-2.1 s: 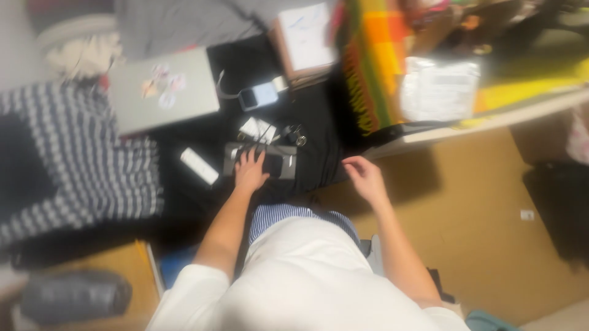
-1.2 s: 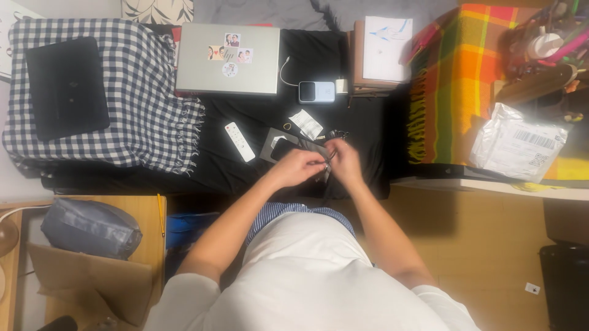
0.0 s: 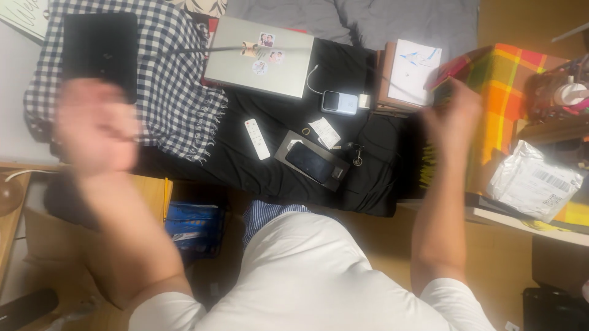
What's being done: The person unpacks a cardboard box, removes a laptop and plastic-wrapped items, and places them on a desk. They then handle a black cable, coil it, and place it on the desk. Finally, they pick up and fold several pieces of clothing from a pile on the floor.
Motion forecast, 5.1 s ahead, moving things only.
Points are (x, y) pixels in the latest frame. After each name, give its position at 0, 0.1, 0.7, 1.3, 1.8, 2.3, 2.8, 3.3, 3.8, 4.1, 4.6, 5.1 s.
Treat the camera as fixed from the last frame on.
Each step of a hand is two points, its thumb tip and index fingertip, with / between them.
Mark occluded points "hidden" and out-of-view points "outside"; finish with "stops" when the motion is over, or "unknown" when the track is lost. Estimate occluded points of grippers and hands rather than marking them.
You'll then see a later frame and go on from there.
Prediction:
black cable: (248, 50) (262, 64) (324, 129) (321, 148) (349, 142) (315, 105) (306, 68) (320, 105) (338, 152) (319, 151) (228, 91) (237, 59)
left hand: (80, 86)/(98, 91) (187, 98)/(196, 98) (280, 125)/(290, 138) (318, 125)/(327, 124) (316, 152)/(313, 174) (325, 113)/(321, 105) (312, 78)/(325, 74) (312, 103)/(330, 114) (334, 159)/(321, 161) (309, 153)/(293, 154) (220, 100)/(225, 92) (227, 74)/(241, 65)
right hand: (432, 110)/(447, 79) (361, 124)/(390, 75) (370, 129)/(360, 128) (305, 176)/(309, 177) (383, 131)/(386, 127) (314, 163)/(319, 168) (329, 151)/(330, 153) (390, 118)/(382, 118) (365, 153)/(369, 153) (387, 148)/(388, 142) (432, 138)/(434, 127) (361, 144)/(375, 99)

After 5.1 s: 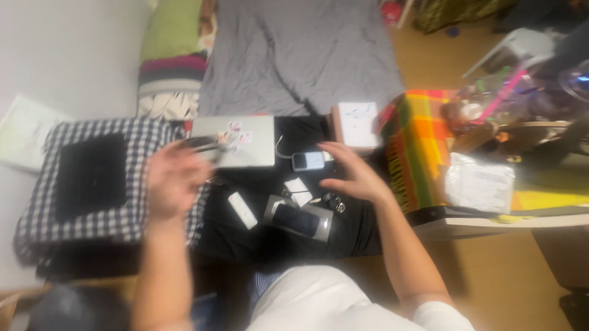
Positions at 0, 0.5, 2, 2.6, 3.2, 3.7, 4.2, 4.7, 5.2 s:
black cable: (202, 147) (249, 139) (279, 187) (303, 168) (300, 105) (311, 102) (252, 94) (196, 80) (314, 99)
left hand: (197, 160)/(207, 150) (257, 141)/(253, 154) (259, 177)/(255, 197) (312, 178)/(303, 176) (287, 108)/(297, 108) (315, 117)/(306, 113) (237, 81)/(241, 102) (162, 67)/(176, 87) (304, 80)/(310, 98)
right hand: (322, 184)/(320, 146) (316, 201)/(323, 165) (296, 189)/(289, 162) (302, 215)/(316, 220) (358, 106)/(349, 100) (345, 139)/(340, 137) (384, 132)/(379, 130) (372, 152)/(374, 157) (348, 123)/(382, 91)

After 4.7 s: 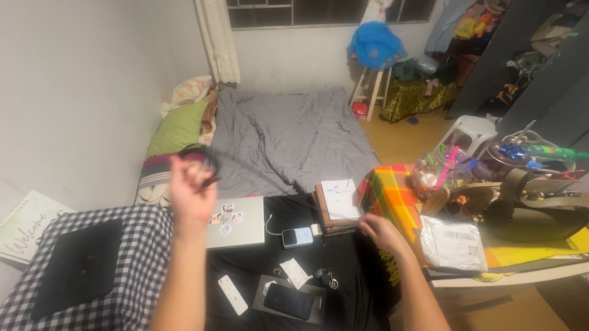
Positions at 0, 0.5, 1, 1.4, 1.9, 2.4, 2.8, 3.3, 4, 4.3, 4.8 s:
black cable: (199, 165) (298, 177) (276, 161) (272, 196) (244, 187) (286, 197) (233, 171) (300, 182) (169, 123) (210, 148) (316, 214)
left hand: (173, 156)/(182, 171) (289, 163)/(295, 176) (266, 155)/(285, 160) (282, 205)/(271, 201) (245, 171)/(244, 189) (273, 181)/(276, 199) (209, 161)/(227, 181) (286, 166)/(293, 176) (138, 119)/(157, 128) (181, 151)/(199, 160) (301, 196)/(309, 210)
right hand: (359, 225)/(361, 229) (333, 198)/(358, 169) (301, 240)/(290, 245) (361, 214)/(359, 210) (374, 220)/(371, 218) (359, 212)/(360, 209) (363, 267)/(371, 271) (295, 263)/(294, 229) (317, 300)/(313, 314) (323, 285)/(317, 287) (341, 204)/(341, 207)

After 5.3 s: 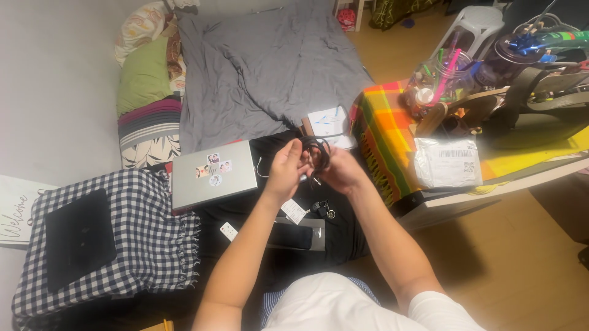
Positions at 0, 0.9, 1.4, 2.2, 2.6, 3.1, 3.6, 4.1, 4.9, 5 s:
black cable: (314, 154) (201, 83) (354, 116) (376, 121) (340, 158) (335, 172) (307, 169) (257, 154) (244, 134) (244, 136)
left hand: (298, 139)/(309, 149) (171, 78)/(186, 80) (307, 128)/(330, 137) (143, 176)/(164, 175) (275, 148)/(278, 142) (313, 172)/(320, 169) (309, 171)/(306, 178) (241, 149)/(249, 161) (215, 134)/(233, 140) (214, 136)/(233, 142)
right hand: (307, 154)/(310, 154) (338, 234)/(333, 220) (361, 101)/(362, 109) (384, 101)/(384, 105) (343, 150)/(343, 149) (328, 158)/(324, 166) (321, 163)/(317, 164) (436, 105)/(469, 98) (312, 200)/(308, 208) (315, 208)/(313, 210)

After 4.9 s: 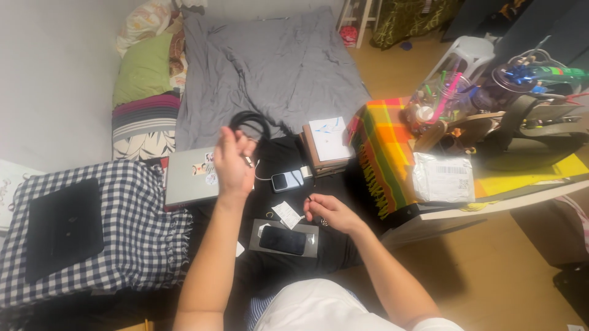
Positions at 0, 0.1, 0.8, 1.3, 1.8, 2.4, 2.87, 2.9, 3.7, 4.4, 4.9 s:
black cable: (248, 131) (248, 132) (310, 145) (313, 146) (304, 142) (310, 138) (318, 154) (319, 152) (322, 169) (313, 183) (312, 176)
left hand: (220, 128)/(238, 136) (219, 130)/(237, 138) (287, 144)/(298, 152) (290, 143)/(304, 153) (283, 137)/(297, 145) (297, 137)/(305, 142) (305, 150)/(302, 141) (308, 155)/(300, 138) (294, 147)/(297, 138) (310, 168)/(322, 189) (312, 179)/(303, 188)
right hand: (309, 202)/(304, 210) (312, 211)/(310, 213) (371, 122)/(370, 123) (346, 136)/(345, 143) (304, 180)/(311, 173) (280, 202)/(272, 210) (322, 141)/(321, 129) (324, 139)/(321, 131) (327, 162)/(325, 150) (316, 170)/(305, 163) (320, 175)/(319, 171)

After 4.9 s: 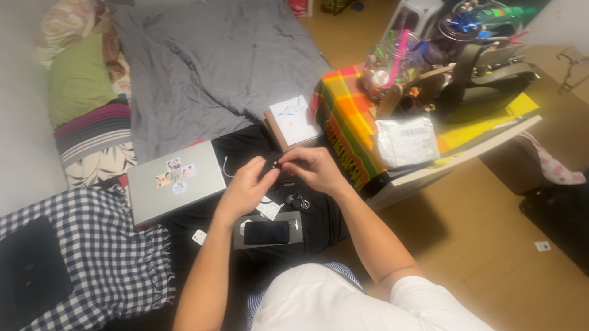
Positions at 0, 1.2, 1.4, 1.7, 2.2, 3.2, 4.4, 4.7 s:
black cable: (274, 167) (260, 164) (251, 170) (249, 182) (240, 228) (200, 255) (195, 248) (195, 248)
white remote control: (200, 237) (200, 237) (200, 237) (200, 237) (199, 239) (158, 260) (172, 261) (172, 261)
left hand: (276, 170)/(268, 181) (255, 170)/(256, 160) (245, 176)/(247, 164) (194, 221)/(186, 213) (227, 248)/(210, 249) (172, 268)/(163, 271) (259, 245)/(245, 235) (262, 235)/(249, 230)
right hand: (282, 165)/(280, 162) (267, 165)/(266, 139) (260, 168)/(255, 151) (254, 176)/(249, 175) (246, 224)/(245, 222) (205, 244)/(211, 237) (280, 240)/(277, 223) (308, 213)/(304, 197)

